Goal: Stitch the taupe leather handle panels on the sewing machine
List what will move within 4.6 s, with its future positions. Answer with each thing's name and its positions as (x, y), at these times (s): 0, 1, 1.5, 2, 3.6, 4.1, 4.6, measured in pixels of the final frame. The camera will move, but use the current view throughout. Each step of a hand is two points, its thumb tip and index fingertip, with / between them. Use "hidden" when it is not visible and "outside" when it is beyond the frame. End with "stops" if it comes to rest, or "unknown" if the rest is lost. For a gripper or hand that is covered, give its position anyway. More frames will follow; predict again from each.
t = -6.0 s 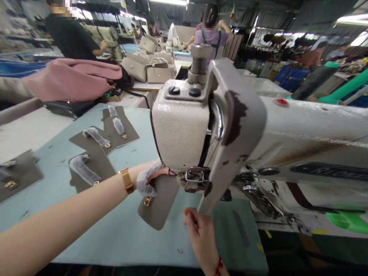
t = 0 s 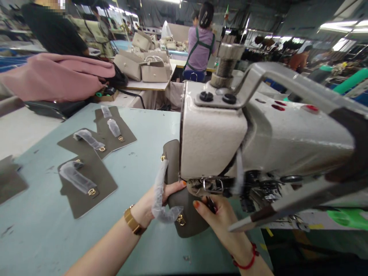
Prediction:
taupe leather panel with wrapped handle: (181, 195) (176, 191) (172, 193) (171, 193) hidden (162, 181) (160, 193)
small dark thread snips: (211, 205) (202, 203) (203, 210) (208, 217) (197, 232) (201, 230) (211, 215)
right hand: (197, 201)/(205, 215) (188, 196)/(187, 204) (189, 203)/(188, 229) (195, 210)/(186, 222) (187, 225)/(183, 241) (191, 225)/(190, 243) (199, 203)/(194, 219)

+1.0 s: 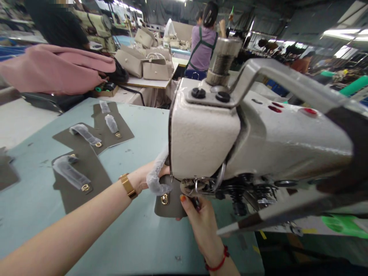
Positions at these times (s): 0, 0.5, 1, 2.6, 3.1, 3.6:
taupe leather panel with wrapped handle: (171, 190) (166, 192) (166, 192) hidden (157, 180) (155, 191)
small dark thread snips: (196, 203) (197, 210) (201, 218) (190, 232) (194, 230) (204, 215)
right hand: (182, 196)/(181, 204) (183, 203)/(180, 229) (188, 211)/(179, 222) (180, 225)/(176, 240) (184, 225)/(182, 243) (193, 203)/(187, 219)

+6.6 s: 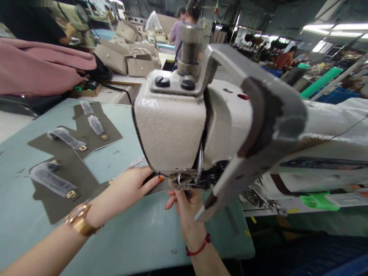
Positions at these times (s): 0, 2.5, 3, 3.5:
taupe leather panel with wrapped handle: (144, 175) (138, 231) (138, 226) (153, 238)
small dark thread snips: (187, 195) (202, 218) (173, 200) (181, 200)
left hand: (154, 187)/(157, 182) (170, 202)/(179, 205) unknown
right hand: (177, 184)/(166, 197) (192, 210)/(186, 218) (165, 191)/(168, 209) (171, 196)/(176, 210)

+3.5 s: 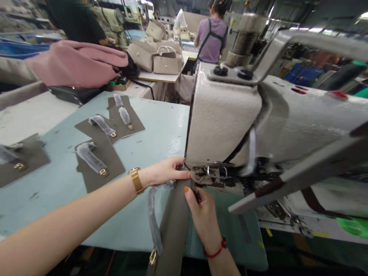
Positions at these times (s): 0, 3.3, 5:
taupe leather panel with wrapped handle: (173, 222) (182, 162) (182, 162)
taupe leather panel with wrapped handle: (99, 163) (124, 235) outside
small dark thread snips: (197, 195) outside outside
left hand: (194, 177)/(187, 178) (118, 254)/(129, 229) outside
right hand: (188, 189)/(191, 203) outside/(192, 261) outside

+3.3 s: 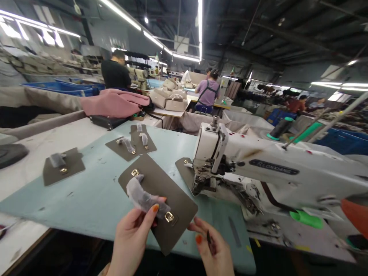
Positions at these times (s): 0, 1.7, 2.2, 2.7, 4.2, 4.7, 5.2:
taupe leather panel with wrapped handle: (158, 202) (182, 265) (177, 260) (173, 256) (187, 255) (182, 254) (173, 251)
small dark thread snips: (210, 241) outside hidden hidden (211, 274) (204, 271) (200, 268)
left hand: (157, 207)/(159, 201) (179, 264)/outside unknown
right hand: (199, 235)/(195, 225) (182, 270)/outside unknown

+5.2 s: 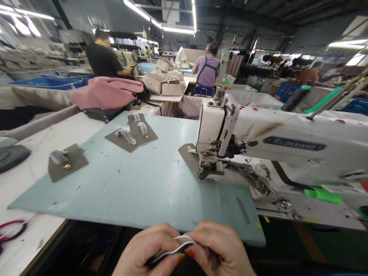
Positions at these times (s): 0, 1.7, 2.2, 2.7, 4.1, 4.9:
taupe leather panel with wrapped handle: (179, 253) (189, 245) (185, 222) (180, 202) (190, 158) hidden
small dark thread snips: (213, 258) (215, 245) (212, 247) (199, 226) (208, 175) (204, 192)
left hand: (180, 255)/(185, 264) (178, 235)/(184, 244) unknown
right hand: (188, 252)/(180, 246) (194, 238)/(191, 240) (200, 246)/(191, 246) (185, 220)/(184, 231) (201, 168)/(196, 182) (197, 186)/(192, 197)

